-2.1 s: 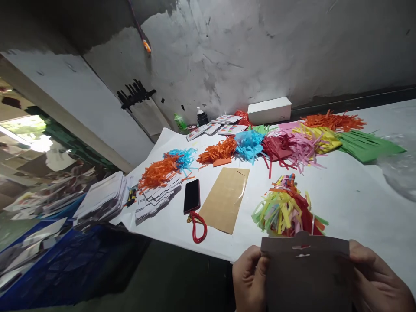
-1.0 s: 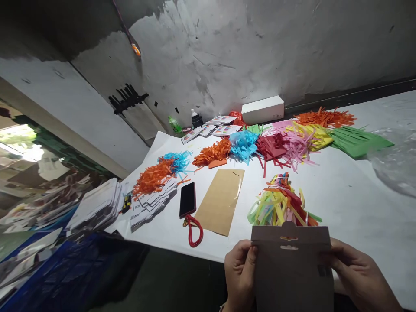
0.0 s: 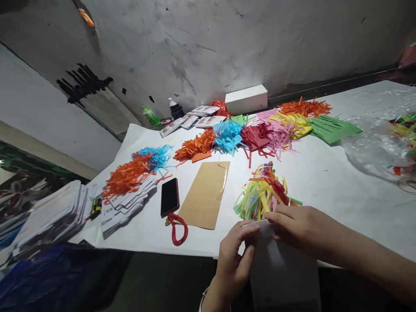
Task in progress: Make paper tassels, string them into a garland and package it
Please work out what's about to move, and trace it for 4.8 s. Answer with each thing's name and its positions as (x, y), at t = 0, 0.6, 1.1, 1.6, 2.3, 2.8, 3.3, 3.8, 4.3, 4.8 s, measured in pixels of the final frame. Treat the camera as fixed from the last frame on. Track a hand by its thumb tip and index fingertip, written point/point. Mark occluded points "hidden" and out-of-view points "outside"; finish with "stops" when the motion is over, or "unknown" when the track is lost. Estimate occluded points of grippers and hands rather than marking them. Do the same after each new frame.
white printed packaging box: (284, 273) (288, 276) (289, 277) (291, 276) (291, 277) (293, 275) (293, 274) (294, 274) (303, 284) (305, 292)
left hand: (250, 242)/(260, 230) (264, 240)/(266, 220) (266, 242)/(269, 219) (268, 239)/(269, 215) (270, 233)/(269, 209) (276, 231)/(271, 205) (278, 230)/(273, 203) (282, 232)/(274, 201) (290, 241)/(278, 206) (288, 242)/(281, 208)
right hand: (278, 229)/(265, 223) (285, 225)/(280, 228) (285, 220)/(276, 220) (288, 224)/(279, 224) (295, 229)/(281, 225) (293, 218)/(280, 216) (292, 215)/(279, 211) (298, 219)/(286, 216) (312, 231)/(297, 229) (309, 237)/(309, 237)

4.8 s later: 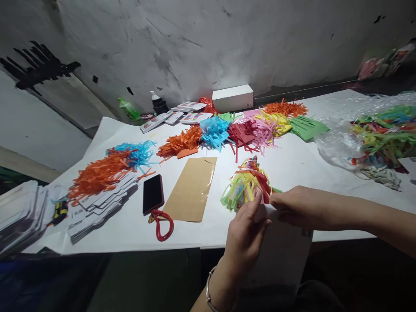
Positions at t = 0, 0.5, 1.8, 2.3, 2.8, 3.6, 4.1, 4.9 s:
white printed packaging box: (280, 260) (280, 262) (203, 268) (112, 277) (165, 299) (178, 307) (182, 301) (184, 305)
brown sheet of clear round stickers: (191, 189) (191, 189) (191, 189) (194, 197) (205, 216) (205, 213) (207, 208) (201, 210)
left hand: (268, 222)/(261, 191) (269, 224)/(252, 189) (165, 242)/(182, 257) (82, 255)/(92, 271) (187, 254)/(195, 273) (195, 251)/(197, 283) (199, 246)/(195, 282) (196, 242)/(195, 276)
right hand: (285, 217)/(284, 217) (285, 230)/(293, 231) (224, 239)/(228, 244) (200, 231)/(195, 220) (247, 237)/(227, 232) (205, 249)/(197, 252) (207, 244)/(201, 253) (213, 251)/(206, 250)

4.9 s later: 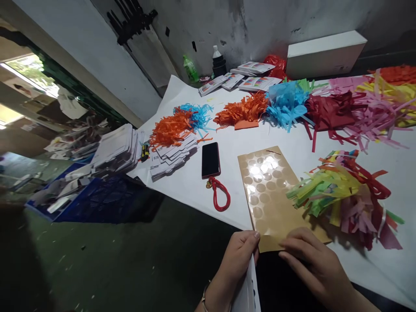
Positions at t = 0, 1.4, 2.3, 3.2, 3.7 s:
white printed packaging box: (248, 290) outside (331, 305) (331, 302) (295, 281)
brown sheet of clear round stickers: (274, 198) (277, 186) stops
left hand: (261, 229)/(256, 262) (253, 273)/(250, 268) (298, 237)/(294, 225) (306, 243)/(299, 229) (259, 231)/(252, 221)
right hand: (286, 252)/(279, 248) (321, 273)/(327, 210) (328, 240)/(319, 248) (320, 231)/(309, 218) (345, 245)/(326, 204)

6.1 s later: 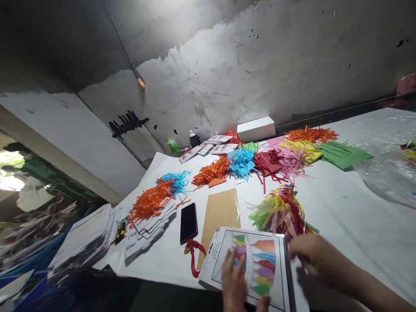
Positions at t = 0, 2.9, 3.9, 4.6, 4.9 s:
white printed packaging box: (250, 267) hidden outside outside outside
multicolored paper tassel bundle: (281, 214) hidden (290, 306) (294, 298) outside
right hand: (285, 248)/(287, 258) outside/(313, 293) outside/(318, 278) outside/(313, 301) outside

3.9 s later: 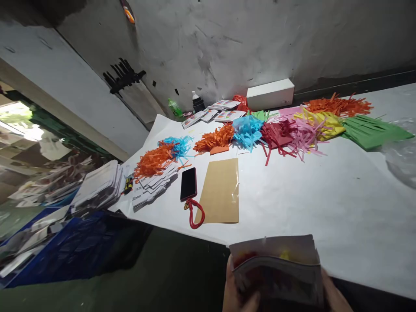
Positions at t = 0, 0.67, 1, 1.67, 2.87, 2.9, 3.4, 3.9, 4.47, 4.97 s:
white printed packaging box: (276, 277) (284, 275) (276, 287) (287, 273) (285, 275) (285, 275) (287, 276) (289, 272) (294, 273) (287, 275)
multicolored paper tassel bundle: (273, 262) (281, 262) (273, 273) (285, 262) hidden hidden hidden hidden hidden hidden
left hand: (259, 283)/(244, 252) (257, 291)/(244, 263) (262, 302)/(247, 272) unknown
right hand: (304, 293)/(307, 246) (324, 284)/(303, 270) (281, 287)/(291, 280) (322, 277)/(317, 254) (320, 263)/(299, 247) (320, 264)/(299, 247) (314, 268)/(291, 253) (304, 256)/(289, 240) (310, 254)/(291, 243) (295, 256)/(281, 257)

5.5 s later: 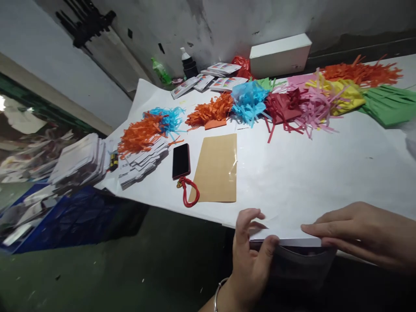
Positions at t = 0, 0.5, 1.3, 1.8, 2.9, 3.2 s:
white printed packaging box: (296, 258) (335, 267) (330, 271) (301, 255) (189, 234) (217, 218)
brown sheet of clear round stickers: (216, 169) (216, 169) (216, 169) (216, 169) (248, 191) (259, 199)
left hand: (274, 239)/(263, 215) (322, 249)/(326, 254) (310, 249)/(322, 253) (276, 236)/(286, 232) (184, 206)/(193, 209) (215, 182)/(219, 178)

